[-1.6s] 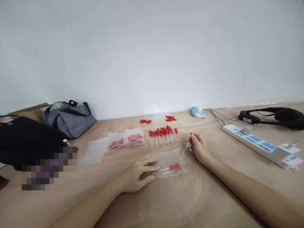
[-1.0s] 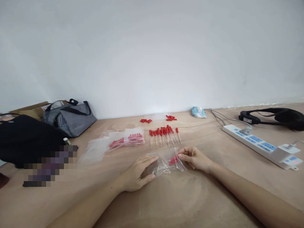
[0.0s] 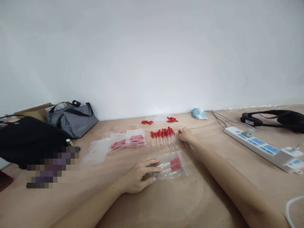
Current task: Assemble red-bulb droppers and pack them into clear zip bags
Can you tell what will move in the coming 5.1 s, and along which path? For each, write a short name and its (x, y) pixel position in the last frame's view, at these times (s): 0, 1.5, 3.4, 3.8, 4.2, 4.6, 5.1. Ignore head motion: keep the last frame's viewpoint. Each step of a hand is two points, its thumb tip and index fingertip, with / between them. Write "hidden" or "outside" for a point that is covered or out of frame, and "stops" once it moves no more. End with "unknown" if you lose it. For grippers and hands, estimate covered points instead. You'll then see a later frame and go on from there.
red-bulb dropper: (182, 136) (173, 162) (169, 163) (169, 163) (169, 163) (169, 163) hidden
red-bulb dropper: hidden hidden hidden (192, 143) (191, 146) (180, 154) (171, 160)
left hand: (154, 180)/(163, 172) (155, 179)/(161, 160) unknown
right hand: (178, 134)/(179, 132) (179, 160)/(180, 164) unknown

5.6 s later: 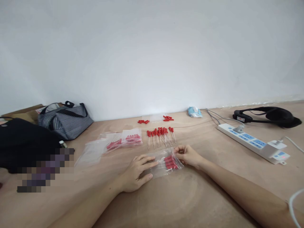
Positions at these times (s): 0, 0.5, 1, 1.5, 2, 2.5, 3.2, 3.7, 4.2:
clear zip bag: (164, 162) (165, 161) (165, 161) (165, 162) (164, 162) (162, 162) (167, 160) (190, 134) (186, 135)
red-bulb dropper: (173, 134) (173, 133) (179, 135) (184, 143) (170, 154) (162, 156) hidden hidden hidden
left hand: (151, 175)/(159, 163) (151, 176)/(160, 165) (151, 176)/(159, 165) (151, 175)/(159, 164) (151, 175)/(158, 158) (151, 175)/(157, 159) (149, 170)/(155, 157) (95, 145)/(92, 142) (91, 145)/(91, 149)
right hand: (172, 153)/(175, 154) (171, 133)/(172, 133) (176, 130)/(177, 129) (184, 138)/(186, 136) (172, 153)/(175, 150) (167, 150)/(170, 157) (172, 146)/(174, 149) (196, 131)/(194, 131) (190, 136)/(193, 131)

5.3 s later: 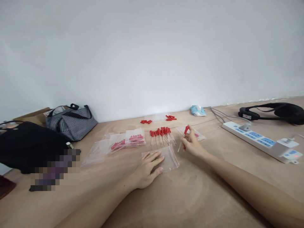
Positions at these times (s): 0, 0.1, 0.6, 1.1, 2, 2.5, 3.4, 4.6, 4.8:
red-bulb dropper: (183, 137) (186, 138) (175, 154) (173, 153) (170, 159) (172, 164) (169, 166) stops
left hand: (161, 170)/(165, 159) (160, 167)/(163, 156) (155, 173)/(157, 155) (157, 173)/(158, 155) (158, 171)/(162, 160) (157, 174)/(162, 165) (157, 176)/(163, 164) (152, 177)/(152, 176) (152, 177)/(152, 176)
right hand: (180, 138)/(187, 125) (182, 140)/(191, 126) (178, 147)/(178, 143) (179, 147)/(180, 146) (177, 155)/(178, 156) (181, 161)/(182, 159) (175, 158)/(182, 158) (168, 134)/(168, 129) (169, 130)/(171, 124)

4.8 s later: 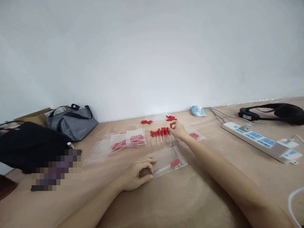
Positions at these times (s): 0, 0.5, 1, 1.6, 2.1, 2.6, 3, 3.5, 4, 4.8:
red-bulb dropper: (171, 132) (188, 142) (176, 153) (173, 159) (169, 163) (168, 165) stops
red-bulb dropper: hidden hidden hidden hidden hidden hidden (172, 137) (172, 136) (184, 138) (176, 151)
left hand: (152, 177)/(153, 176) (153, 176)/(157, 167) (153, 176)/(157, 164) (153, 176)/(157, 164) (153, 176)/(157, 164) (153, 176)/(159, 168) (153, 177)/(159, 169) (153, 176)/(159, 169) (153, 176)/(159, 169) (153, 176)/(158, 162)
right hand: (170, 130)/(171, 124) (188, 136)/(193, 131) (180, 147)/(183, 146) (178, 152)/(181, 155) (175, 168)/(180, 163) (179, 152)/(180, 148) (172, 137)/(173, 136) (172, 137)/(172, 139) (181, 140)/(185, 127) (179, 147)/(183, 147)

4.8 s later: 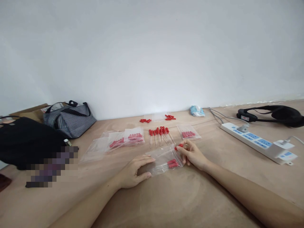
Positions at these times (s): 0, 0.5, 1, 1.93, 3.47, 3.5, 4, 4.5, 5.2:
red-bulb dropper: (174, 150) (172, 154) (165, 160) (166, 161) hidden hidden hidden hidden hidden
red-bulb dropper: hidden hidden hidden hidden (170, 136) (170, 136) (171, 136) (175, 131) (182, 140)
right hand: (177, 146)/(181, 146) (176, 151)/(179, 150) (175, 149)/(174, 149) unknown

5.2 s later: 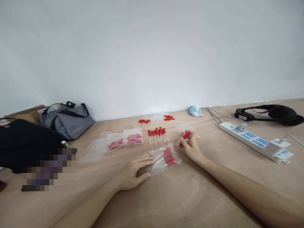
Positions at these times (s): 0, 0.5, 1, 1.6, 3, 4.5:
red-bulb dropper: (181, 140) (183, 142) (174, 147) (164, 156) (164, 157) hidden
right hand: (180, 138)/(185, 133) (183, 139)/(187, 138) (175, 145)/(177, 144) (173, 148)/(177, 144) (171, 151)/(177, 152) (171, 152)/(179, 158)

